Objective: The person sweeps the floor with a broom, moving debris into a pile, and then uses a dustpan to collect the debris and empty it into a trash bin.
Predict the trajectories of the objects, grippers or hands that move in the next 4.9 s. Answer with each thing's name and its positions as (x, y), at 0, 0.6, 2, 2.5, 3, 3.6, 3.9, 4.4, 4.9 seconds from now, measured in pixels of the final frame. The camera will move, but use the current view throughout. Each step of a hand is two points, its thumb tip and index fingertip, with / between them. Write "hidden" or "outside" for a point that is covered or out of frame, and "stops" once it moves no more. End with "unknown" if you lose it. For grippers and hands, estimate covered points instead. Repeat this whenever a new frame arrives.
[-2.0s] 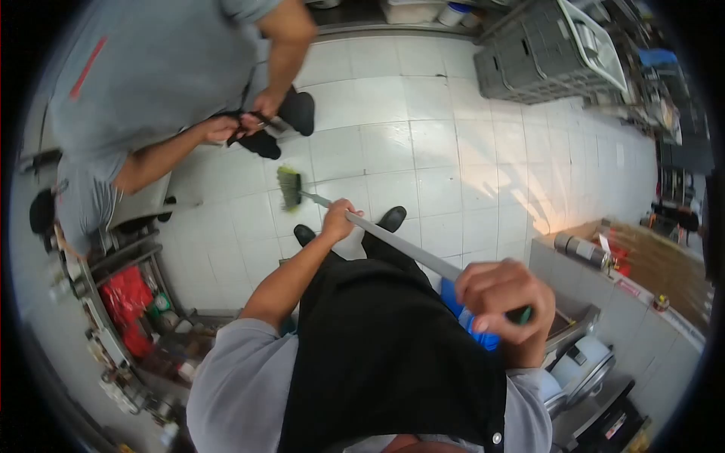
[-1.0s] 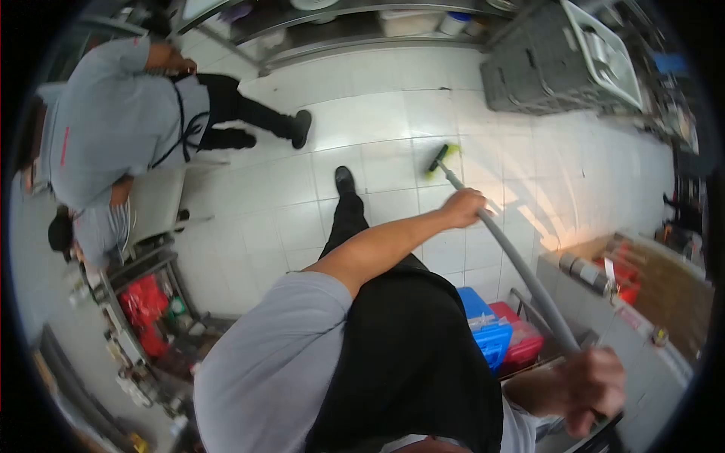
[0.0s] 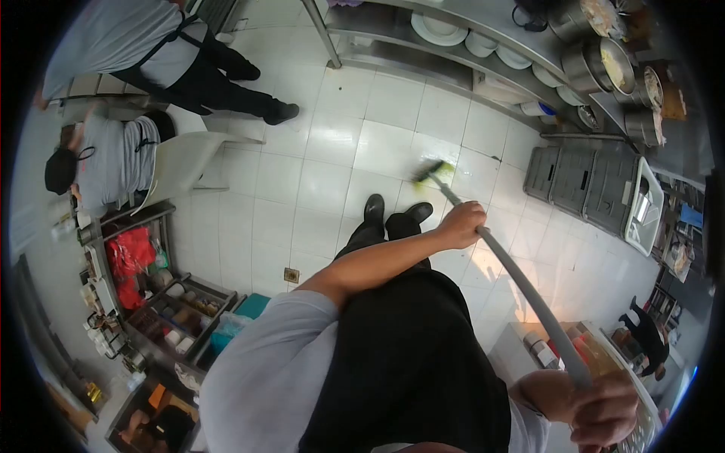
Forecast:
gray-handled broom with green bristles: (496, 248) (479, 177) (518, 114) (572, 248) (558, 219) (604, 276) (597, 265) (568, 314) (555, 339)
left hand: (484, 228)/(473, 226) (448, 163)/(440, 163) (494, 131)/(481, 128) (536, 246)/(530, 238) (523, 183)/(520, 175) (566, 270)/(563, 258) (557, 259)/(553, 249) (516, 289)/(516, 280) (530, 313)/(535, 307)
right hand: outside/(568, 425) (560, 277)/(565, 272) (662, 238)/(640, 242) (627, 385)/(618, 367) (604, 296)/(596, 305) (645, 388)/(630, 389) (654, 308)/(639, 320) (623, 394)/(607, 399) (555, 404)/(544, 408)

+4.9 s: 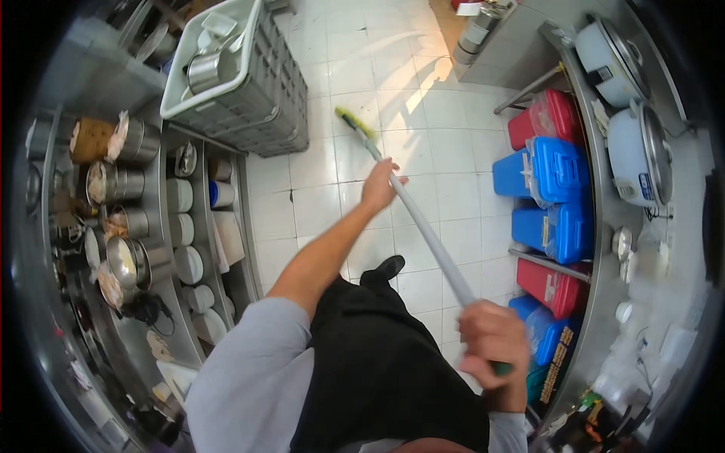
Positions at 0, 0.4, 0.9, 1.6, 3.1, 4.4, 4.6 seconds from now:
gray-handled broom with green bristles: (406, 198) (464, 313) (400, 172) (436, 217) (584, 232) (566, 110) (566, 105)
left hand: (405, 181)/(395, 175) (440, 305)/(437, 297) (394, 180)/(394, 176) (415, 208)/(414, 203) (536, 251)/(537, 248) (507, 121)/(505, 117) (506, 117)/(508, 115)
right hand: (448, 372)/(472, 355) outside/(542, 435) (451, 299)/(432, 317) (487, 339)/(458, 343) (670, 211)/(654, 240) (654, 121)/(647, 128) (655, 114)/(646, 122)

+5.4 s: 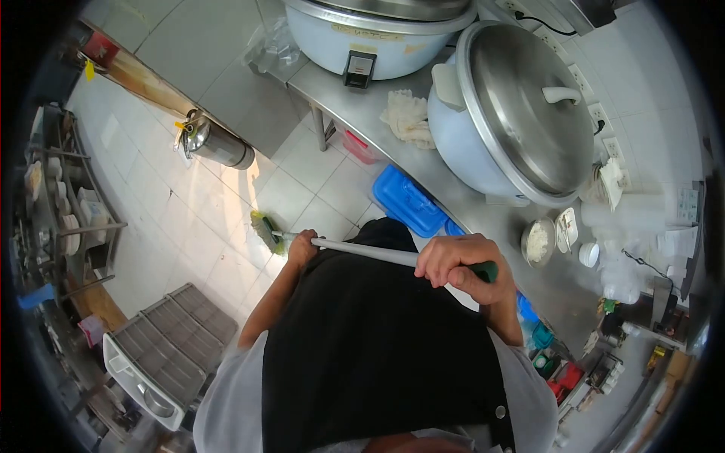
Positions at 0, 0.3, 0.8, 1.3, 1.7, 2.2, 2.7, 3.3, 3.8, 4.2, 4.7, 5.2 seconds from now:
gray-handled broom with green bristles: (338, 246) (332, 241) (361, 203) (246, 236) (225, 215) (177, 244) (110, 233) (108, 231) (142, 288) (94, 279) (90, 273) (75, 256)
left hand: (323, 238)/(315, 239) (323, 236)/(316, 235) (378, 201)/(376, 196) (289, 213)/(285, 214) (256, 206)/(256, 204) (230, 227)/(233, 239) (154, 202)/(157, 210) (148, 212)/(152, 218) (188, 282)/(194, 289) (124, 253)/(128, 256) (127, 246)/(131, 250) (105, 245)/(107, 253)
right hand: (446, 279)/(447, 285) (454, 260)/(438, 273) (421, 433)/(453, 349) (214, 433)/(275, 371) (175, 253)/(217, 252) (55, 197)/(93, 188) unknown

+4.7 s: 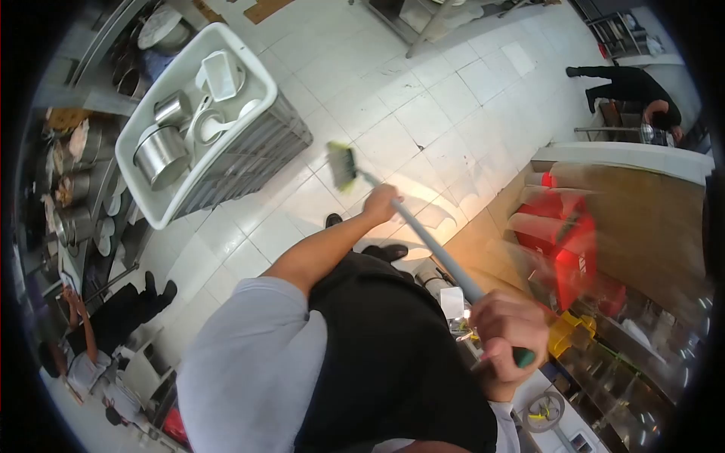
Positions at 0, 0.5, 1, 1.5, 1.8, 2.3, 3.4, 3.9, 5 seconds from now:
gray-handled broom with green bristles: (409, 219) (450, 146) (510, 103) (373, 42) (449, 10) (446, 18) (576, 99) (557, 96) (549, 42)
left hand: (403, 201)/(394, 200) (420, 145)/(408, 140) (483, 112)/(474, 113) (358, 65)/(348, 64) (446, 50)/(437, 49) (430, 44)/(424, 44) (540, 117)/(532, 112) (526, 109)/(518, 108) (519, 73)/(510, 68)
right hand: (492, 351)/(496, 341) (603, 224)/(586, 239) (678, 215)/(657, 197) (441, 18)/(457, 22) outside outside/(513, 8) (683, 164)/(671, 165) (630, 120)/(628, 136) (634, 41)/(634, 58)

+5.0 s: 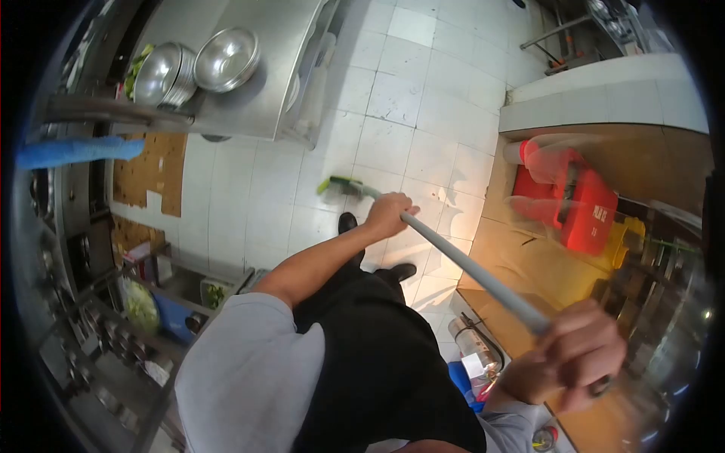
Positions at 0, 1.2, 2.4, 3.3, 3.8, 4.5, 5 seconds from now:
gray-handled broom with green bristles: (421, 228) (420, 222) (403, 385) (506, 294) (503, 359) (559, 332) (596, 207)
left hand: (418, 208)/(404, 209) (399, 196)/(397, 189) (383, 332)/(387, 325) (467, 259)/(469, 248) (465, 333)/(467, 331) (527, 321)/(525, 314) (554, 212)/(548, 204)
right hand: (551, 413)/(567, 375) (450, 400)/(428, 391) outside (514, 420)/(494, 421) (547, 435)/(525, 430) (589, 415)/(575, 408) (672, 283)/(653, 287)

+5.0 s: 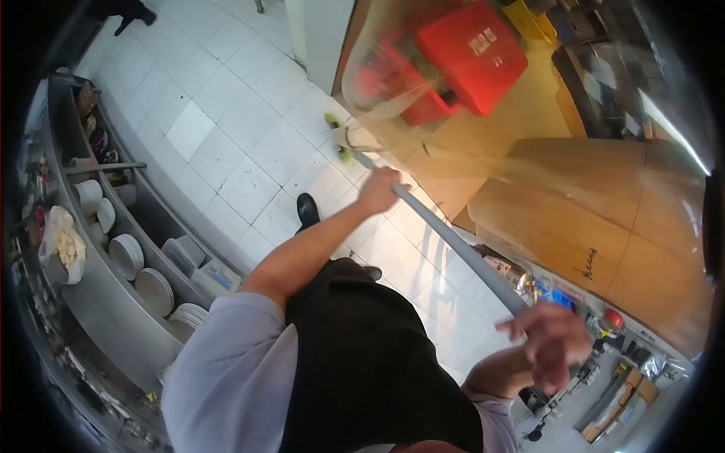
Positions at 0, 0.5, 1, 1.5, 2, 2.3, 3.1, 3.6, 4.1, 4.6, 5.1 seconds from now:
gray-handled broom with green bristles: (415, 204) (364, 130) (358, 133) (219, 61) (270, 171) (282, 95) (268, 125) (194, 139) (129, 139) (153, 179) (143, 96)
left hand: (409, 188)/(395, 188) (372, 138)/(365, 138) (370, 149)/(368, 146) (255, 64)/(248, 70) (302, 196)/(301, 206) (301, 120)/(304, 135) (281, 149)/(284, 158) (235, 137)/(239, 147) (179, 113)/(183, 124) (201, 177)/(205, 186) (194, 107)/(197, 117)
right hand: (550, 396)/(537, 357) (535, 170)/(487, 190) (665, 360)/(602, 294) (197, 62)/(229, 58) (225, 23)/(249, 37) outside outside unknown

